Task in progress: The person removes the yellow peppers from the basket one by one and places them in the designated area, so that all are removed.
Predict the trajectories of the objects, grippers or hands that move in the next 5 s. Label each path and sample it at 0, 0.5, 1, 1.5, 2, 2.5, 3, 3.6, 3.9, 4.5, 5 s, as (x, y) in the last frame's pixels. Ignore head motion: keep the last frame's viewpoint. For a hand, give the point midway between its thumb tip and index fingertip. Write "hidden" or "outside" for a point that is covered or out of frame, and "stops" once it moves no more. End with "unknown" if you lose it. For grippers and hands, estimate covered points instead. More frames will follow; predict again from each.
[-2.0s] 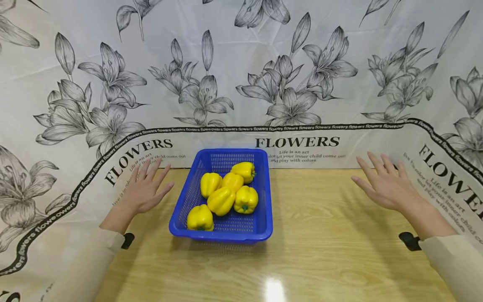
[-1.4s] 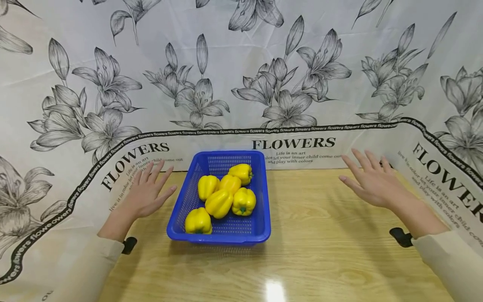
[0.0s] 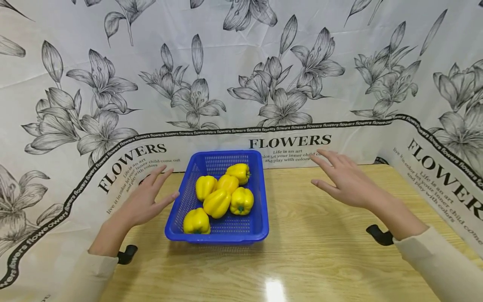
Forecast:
left hand: (183, 180) (186, 189) (191, 195) (192, 203) (193, 207) (194, 209) unknown
right hand: (317, 168) (303, 175) (286, 181) (266, 186) (250, 194) (237, 199) (225, 210) (220, 211) (219, 206) (221, 204) (222, 203)

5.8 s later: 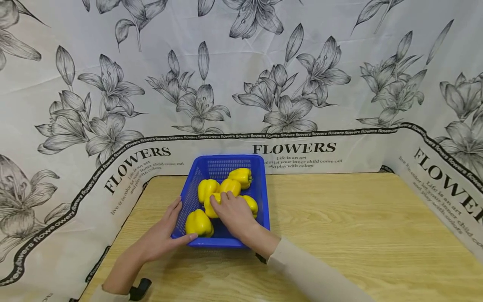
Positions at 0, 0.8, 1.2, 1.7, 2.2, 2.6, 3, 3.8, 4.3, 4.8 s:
yellow bell pepper: (214, 206) (216, 202) (217, 201) (224, 201) (238, 194) (253, 187) (265, 184) (281, 182) stops
right hand: (226, 203) (226, 200) (228, 197) (238, 196) (253, 189) (268, 183) (278, 180) (294, 180) (298, 182) (295, 184)

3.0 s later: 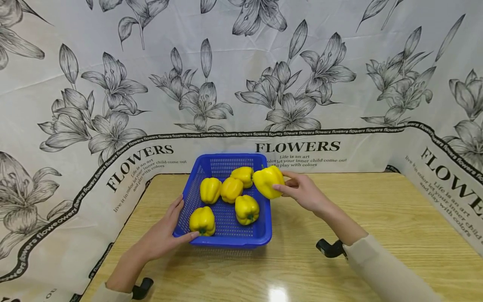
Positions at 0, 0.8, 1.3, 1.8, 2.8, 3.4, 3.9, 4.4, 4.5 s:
yellow bell pepper: (269, 182) (285, 179) (288, 181) stops
right hand: (282, 178) (298, 178) (301, 180) (298, 182) (303, 186) (306, 185) (295, 184) (274, 182) (269, 184)

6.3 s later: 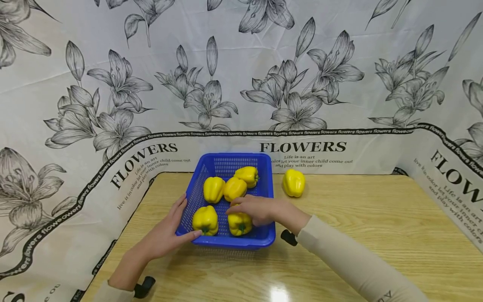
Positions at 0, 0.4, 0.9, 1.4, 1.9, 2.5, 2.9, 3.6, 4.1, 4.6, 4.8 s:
yellow bell pepper: (240, 221) (239, 219) (231, 210) (234, 197) (238, 187) (265, 174) (278, 179) (299, 183) (313, 180) (320, 184) (320, 186)
right hand: (249, 215) (243, 219) (237, 206) (244, 188) (250, 173) (278, 162) (289, 167) (311, 170) (325, 167) (331, 172) (330, 174)

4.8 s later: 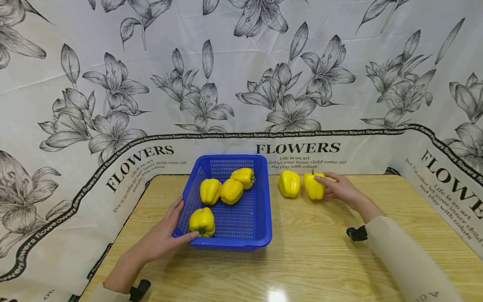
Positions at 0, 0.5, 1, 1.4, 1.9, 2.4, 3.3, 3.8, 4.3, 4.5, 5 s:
right hand: (325, 175) (326, 174) (325, 173) (325, 171) (331, 174) (325, 177) (292, 185) (262, 198) (236, 213) (226, 216) (212, 220)

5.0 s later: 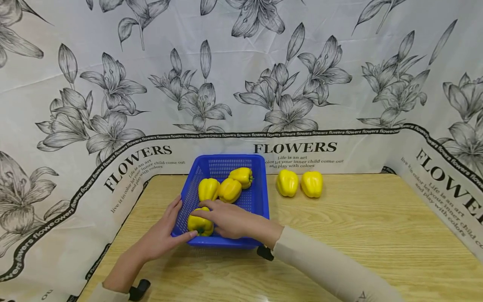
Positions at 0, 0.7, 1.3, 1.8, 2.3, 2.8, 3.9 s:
yellow bell pepper: (201, 221) (201, 222) (203, 222) (208, 222) (211, 217) (224, 207) (254, 188)
right hand: (210, 219) (210, 224) (212, 220) (215, 220) (219, 214) (233, 200) (265, 181)

